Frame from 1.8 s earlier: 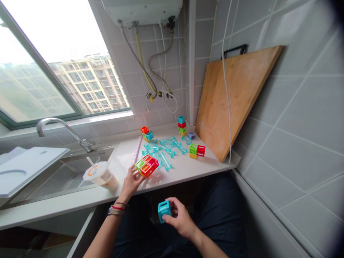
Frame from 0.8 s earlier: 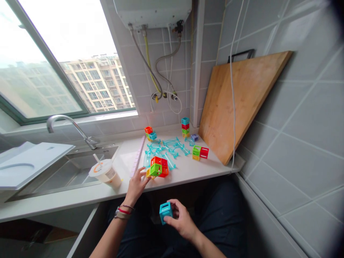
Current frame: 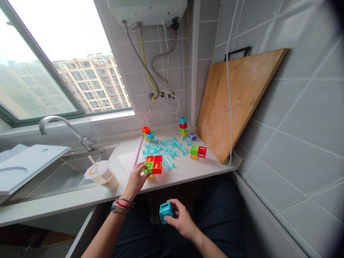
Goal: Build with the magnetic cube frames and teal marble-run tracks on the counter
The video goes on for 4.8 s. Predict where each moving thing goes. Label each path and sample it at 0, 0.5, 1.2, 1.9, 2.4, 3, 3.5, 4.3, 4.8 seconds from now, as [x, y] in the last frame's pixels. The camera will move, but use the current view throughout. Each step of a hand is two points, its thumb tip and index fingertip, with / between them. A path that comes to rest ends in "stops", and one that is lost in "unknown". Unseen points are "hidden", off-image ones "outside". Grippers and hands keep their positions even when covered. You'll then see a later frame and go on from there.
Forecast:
red, orange, green and yellow cube assembly: [153, 166] [152, 166] [151, 167] [149, 170] stops
teal cube frame: [166, 212] [164, 212] [165, 212] [165, 211] [165, 212] [161, 202] [128, 188] [129, 165] [139, 166]
left hand: [151, 172]/[149, 171] [149, 174]/[147, 169] [147, 174]/[146, 170] [141, 174]/[141, 168] [137, 175]/[136, 166] [149, 206]/[147, 190] [129, 194]/[124, 186] [129, 172]/[125, 164] [137, 170]/[136, 164]
right hand: [165, 221]/[167, 205] [164, 221]/[165, 205] [164, 221]/[166, 205] [164, 220]/[166, 205] [164, 220]/[166, 205] [161, 205]/[161, 194] [155, 198]/[156, 189] [169, 187]/[169, 185] [172, 202]/[173, 202]

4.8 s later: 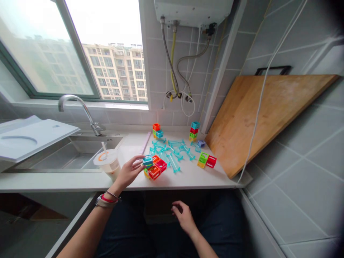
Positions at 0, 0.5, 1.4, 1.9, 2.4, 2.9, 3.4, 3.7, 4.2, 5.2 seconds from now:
left hand: [146, 166]/[145, 159] [148, 167]/[144, 159] [151, 173]/[150, 172] [149, 173]/[146, 169] [148, 171]/[148, 168] [152, 181]/[148, 170] [156, 178]/[150, 167] [156, 179]/[149, 168] [151, 189]/[148, 176] [140, 180]/[139, 170]
right hand: [173, 206]/[172, 206] [172, 207]/[171, 208] [154, 166]/[152, 158] [155, 168]/[152, 157] [155, 164]/[155, 154] [178, 173]/[177, 174] [177, 169]/[178, 172] [178, 167]/[178, 165] [181, 165]/[180, 163] [183, 165]/[181, 169]

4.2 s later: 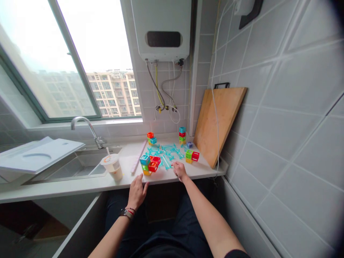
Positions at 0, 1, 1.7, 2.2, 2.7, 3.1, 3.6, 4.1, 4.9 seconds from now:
purple cube frame: [189, 145] [189, 145] [189, 145] [189, 145] [189, 144] [188, 137] [168, 156] [162, 161] [162, 161]
left hand: [147, 184]/[144, 174] [137, 176]/[137, 169] [132, 163]/[135, 171] [137, 166]/[140, 170] [139, 167]/[142, 171] [141, 166]/[142, 168] [145, 169]/[143, 162] [146, 169]/[145, 163] [146, 168]/[146, 166]
right hand: [171, 163]/[171, 162] [172, 162]/[171, 165] [167, 168]/[168, 172] [187, 133]/[188, 136] [189, 142]/[191, 141] [188, 138]/[190, 135] [172, 160]/[166, 154] [163, 165]/[161, 160] [164, 166]/[161, 157]

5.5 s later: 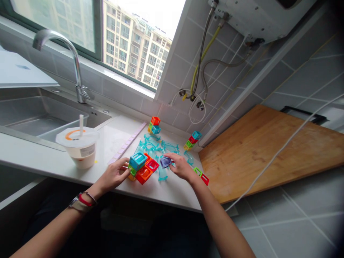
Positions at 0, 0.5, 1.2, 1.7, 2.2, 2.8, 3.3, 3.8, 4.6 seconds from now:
teal cube frame: [138, 161] [138, 161] [144, 158] [138, 159] [136, 158] [135, 161] [136, 164] [136, 164] [141, 162]
purple cube frame: [166, 162] [160, 161] [161, 162] [160, 165] [166, 166] [168, 162] [122, 192] [117, 190] [125, 184]
left hand: [132, 169]/[132, 166] [132, 169]/[133, 165] [133, 169]/[134, 166] [131, 166]/[133, 165] [130, 164]/[132, 165] [128, 170]/[130, 169] [127, 177]/[129, 174] [127, 181]/[127, 174] [127, 179]/[125, 176]
right hand: [171, 165]/[162, 157] [166, 165]/[154, 155] [164, 168]/[155, 157] [161, 172]/[155, 163] [162, 171]/[164, 163] [168, 164]/[168, 151] [128, 198]/[127, 184] [126, 194]/[118, 192] [131, 190]/[124, 179]

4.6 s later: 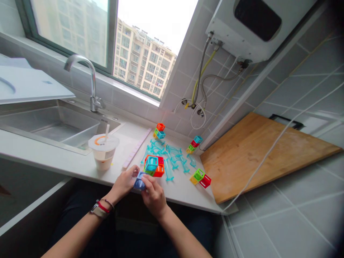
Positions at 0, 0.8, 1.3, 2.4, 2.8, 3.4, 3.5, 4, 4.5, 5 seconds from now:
purple cube frame: [141, 181] [134, 165] [142, 162] [140, 163] [138, 160] [135, 161] [134, 161] [141, 164] stops
right hand: [145, 187]/[141, 177] [132, 174]/[131, 173] [130, 173]/[132, 169] [147, 177]/[145, 175] [148, 174]/[144, 177] [148, 174]/[144, 177] [148, 174]/[144, 176] [149, 175]/[145, 178] [149, 175]/[145, 177] [150, 179]/[148, 177]

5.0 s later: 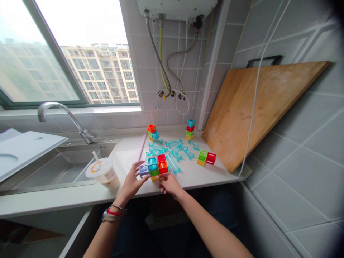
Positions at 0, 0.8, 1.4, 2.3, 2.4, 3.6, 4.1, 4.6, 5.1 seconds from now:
red, orange, green and yellow cube assembly: [159, 168] [160, 168] [161, 171] [156, 174] [156, 174] [194, 131] [196, 128] [168, 151] [157, 171]
teal cube frame: [153, 164] [152, 162] [156, 161] [148, 169] [148, 169] [194, 120] [190, 126] [161, 157] [151, 166]
purple cube frame: [144, 171] hidden hidden hidden hidden [183, 125] [169, 137] [155, 151] [142, 173]
left hand: [149, 176]/[143, 163] [147, 165]/[156, 158] [152, 163]/[162, 158] [144, 171]/[151, 163] [145, 170]/[152, 162] [150, 184]/[151, 183] [151, 184]/[151, 182] [149, 183]/[149, 178] [143, 182]/[138, 172]
right hand: [158, 180]/[157, 179] [182, 212]/[177, 212] [170, 214]/[165, 211] [152, 184]/[162, 159] [151, 184]/[161, 161] [195, 131]/[200, 128] [198, 133]/[202, 124] [174, 158]/[170, 150] [158, 178]/[162, 165]

